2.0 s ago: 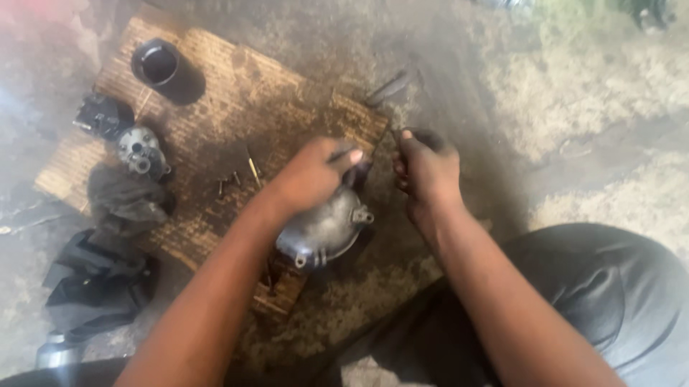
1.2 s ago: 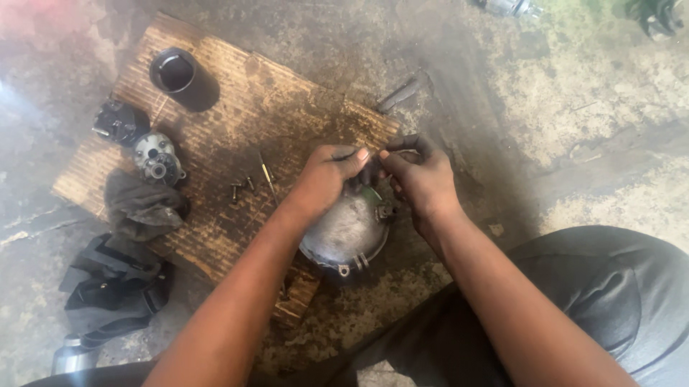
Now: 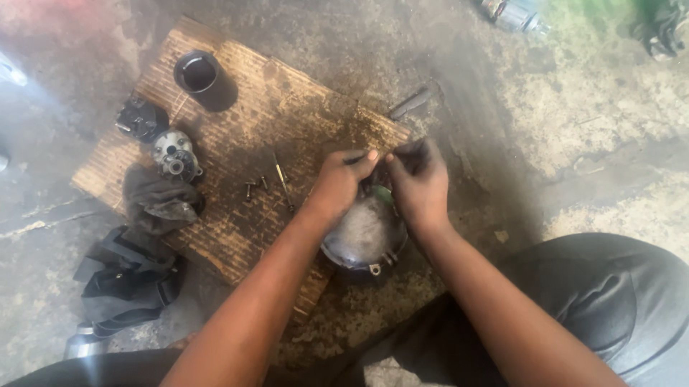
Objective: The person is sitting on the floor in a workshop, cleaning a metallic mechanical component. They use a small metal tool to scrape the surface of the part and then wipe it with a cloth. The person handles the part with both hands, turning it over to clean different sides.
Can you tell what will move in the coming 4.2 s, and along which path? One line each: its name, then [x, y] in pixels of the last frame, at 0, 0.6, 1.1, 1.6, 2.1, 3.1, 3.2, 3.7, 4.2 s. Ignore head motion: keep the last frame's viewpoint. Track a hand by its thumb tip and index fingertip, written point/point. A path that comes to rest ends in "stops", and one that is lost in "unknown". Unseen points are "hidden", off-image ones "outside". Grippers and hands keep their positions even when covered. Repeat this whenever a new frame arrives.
right hand: [387, 161]/[396, 158] [393, 151]/[400, 148] [387, 155]/[394, 151] [387, 157]/[393, 154] [389, 157]/[394, 155] [384, 159]/[391, 156] [391, 158]/[397, 156] [407, 188]/[411, 183] [412, 211]/[414, 199]

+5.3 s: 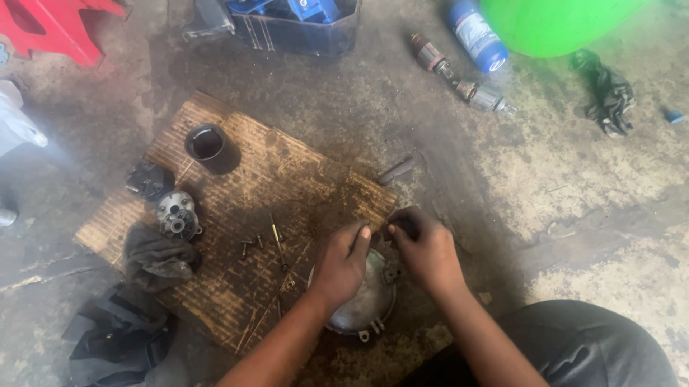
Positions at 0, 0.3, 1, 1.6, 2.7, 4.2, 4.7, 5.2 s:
silver metal housing cover: [358, 291] [361, 294] [366, 295] [361, 291] [407, 208] [351, 235] [335, 242] [341, 255]
small dark scraping tool: [385, 231] [381, 232] [389, 225] hidden hidden [384, 216] [378, 221] [375, 228]
left hand: [368, 229]/[367, 233] [370, 226]/[374, 230] [379, 239]/[382, 229] [383, 237]/[382, 233] [413, 229]/[407, 209] [375, 187]/[362, 208] [350, 179]/[346, 201] [371, 191]/[368, 215]
right hand: [390, 227]/[393, 219] [386, 227]/[392, 226] [394, 219]/[399, 225] [450, 180]/[453, 182] [435, 186]/[428, 185] [387, 219]/[386, 214] [384, 221]/[384, 215] [372, 236]/[375, 214]

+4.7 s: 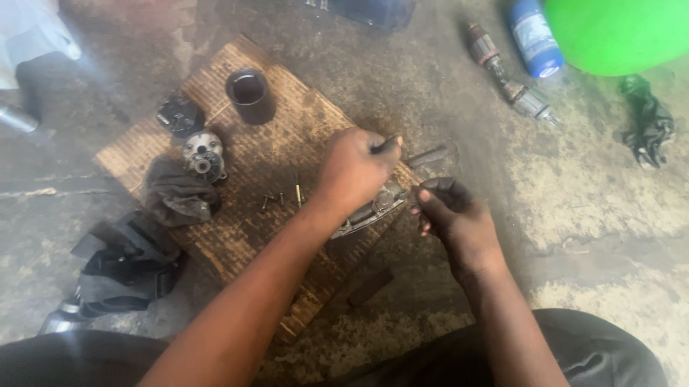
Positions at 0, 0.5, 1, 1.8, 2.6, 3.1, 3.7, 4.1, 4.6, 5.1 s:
silver metal housing cover: [369, 206] [373, 220] [370, 221] [354, 206] [361, 213] [360, 207] [355, 207] [353, 207] stops
small dark scraping tool: [416, 193] [408, 202] [400, 212] [391, 206] [390, 206] [393, 199] [394, 206] [388, 203] [388, 205] hidden
left hand: [399, 144]/[388, 166] [418, 161]/[408, 185] [422, 177]/[405, 196] [405, 156]/[378, 179] [419, 170]/[404, 180] [415, 159]/[400, 172] [408, 156]/[392, 164] [411, 153]/[394, 164] [407, 148]/[384, 150] [412, 152]/[389, 153]
right hand: [423, 195]/[421, 189] [404, 208]/[409, 188] [397, 220]/[392, 205] [394, 206]/[397, 203] [389, 213]/[386, 198] [405, 194]/[382, 196] [403, 207]/[389, 190] [390, 211]/[383, 197] [394, 215]/[387, 201] [387, 217]/[381, 202]

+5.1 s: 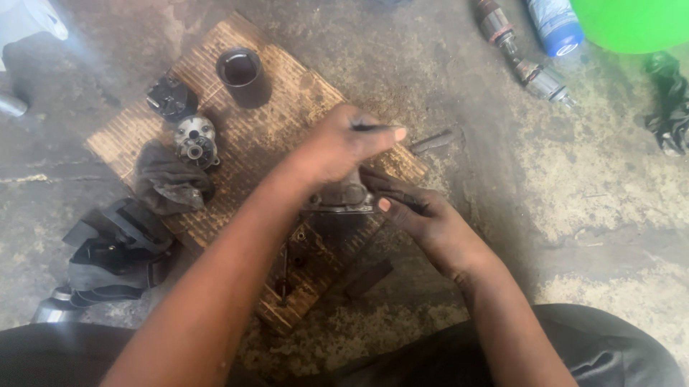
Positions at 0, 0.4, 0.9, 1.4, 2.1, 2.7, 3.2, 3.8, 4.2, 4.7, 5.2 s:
silver metal housing cover: [340, 193] [339, 192] [346, 195] [349, 198] [342, 189] [360, 207] [356, 192] [362, 206] [358, 201] [367, 203] [368, 207]
small dark scraping tool: hidden hidden hidden hidden [393, 191] [406, 192] [410, 186] [406, 188] [397, 179] [420, 182] [416, 192]
left hand: [407, 136]/[384, 137] [399, 131]/[367, 146] [404, 128]/[379, 142] [410, 132]/[387, 146] [396, 129]/[368, 125] [412, 167]/[400, 183] [396, 136]/[374, 160] [415, 161]/[402, 176] [409, 149]/[394, 169] [412, 157]/[399, 177] [420, 153]/[407, 175]
right hand: [380, 206]/[375, 190] [380, 207]/[362, 182] [373, 214]/[371, 186] [372, 214]/[369, 186] [409, 176]/[382, 160] [417, 176]/[396, 181] [431, 172]/[395, 163] [407, 181]/[411, 183] [400, 183]/[397, 174] [449, 162]/[415, 174] [407, 187]/[411, 178]

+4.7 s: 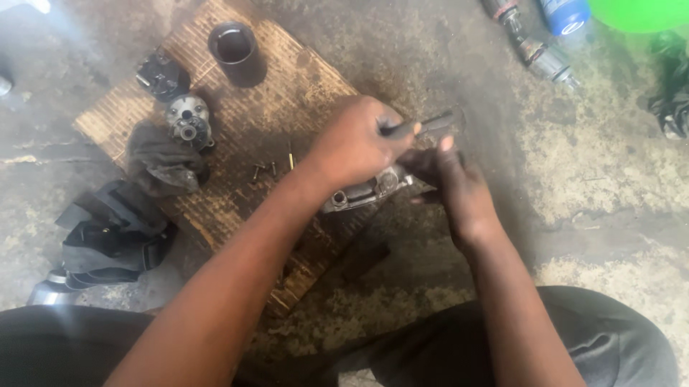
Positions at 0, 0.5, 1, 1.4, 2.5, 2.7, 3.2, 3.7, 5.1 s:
silver metal housing cover: [366, 185] [367, 188] [352, 174] [354, 182] [355, 172] [357, 176] [365, 189] [367, 173] [372, 190]
small dark scraping tool: [421, 163] [416, 174] [408, 167] [398, 164] [411, 159] [404, 164] [421, 157] [439, 150] [436, 155]
left hand: [413, 136]/[400, 157] [421, 132]/[407, 156] [397, 116]/[380, 142] [412, 132]/[393, 154] [404, 113]/[371, 142] [407, 115]/[376, 145] [418, 142]/[396, 152] [406, 109]/[380, 139] [413, 140]/[400, 146]
right hand: [451, 142]/[415, 155] [407, 168]/[411, 160] [423, 154]/[395, 141] [397, 170]/[404, 157] [417, 164]/[422, 151] [409, 170]/[419, 154] [413, 166]/[424, 161] [442, 153]/[442, 142] [441, 155]/[446, 148]

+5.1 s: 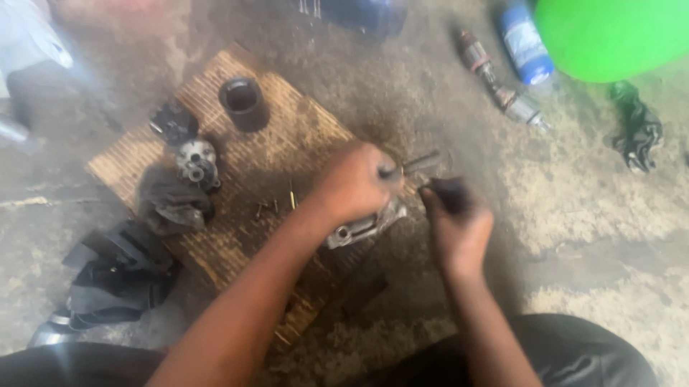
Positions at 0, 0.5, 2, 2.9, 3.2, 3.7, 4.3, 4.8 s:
silver metal housing cover: [364, 221] [366, 218] [346, 199] [365, 196] [361, 194] [370, 194] [360, 199] [361, 196]
small dark scraping tool: [421, 189] hidden [393, 201] hidden hidden hidden hidden hidden
left hand: [400, 176]/[388, 181] [395, 177]/[390, 177] [377, 183]/[347, 119] [378, 190]/[362, 178] [371, 181]/[360, 171] [371, 186]/[361, 178] [379, 189]/[361, 176] [371, 184]/[358, 175]
right hand: [425, 188]/[430, 182] [415, 194]/[422, 203] [393, 206]/[395, 196] [369, 211]/[377, 212] [345, 233]/[348, 233] [354, 224]/[354, 220] [341, 237]/[346, 237] [344, 228]/[350, 221]

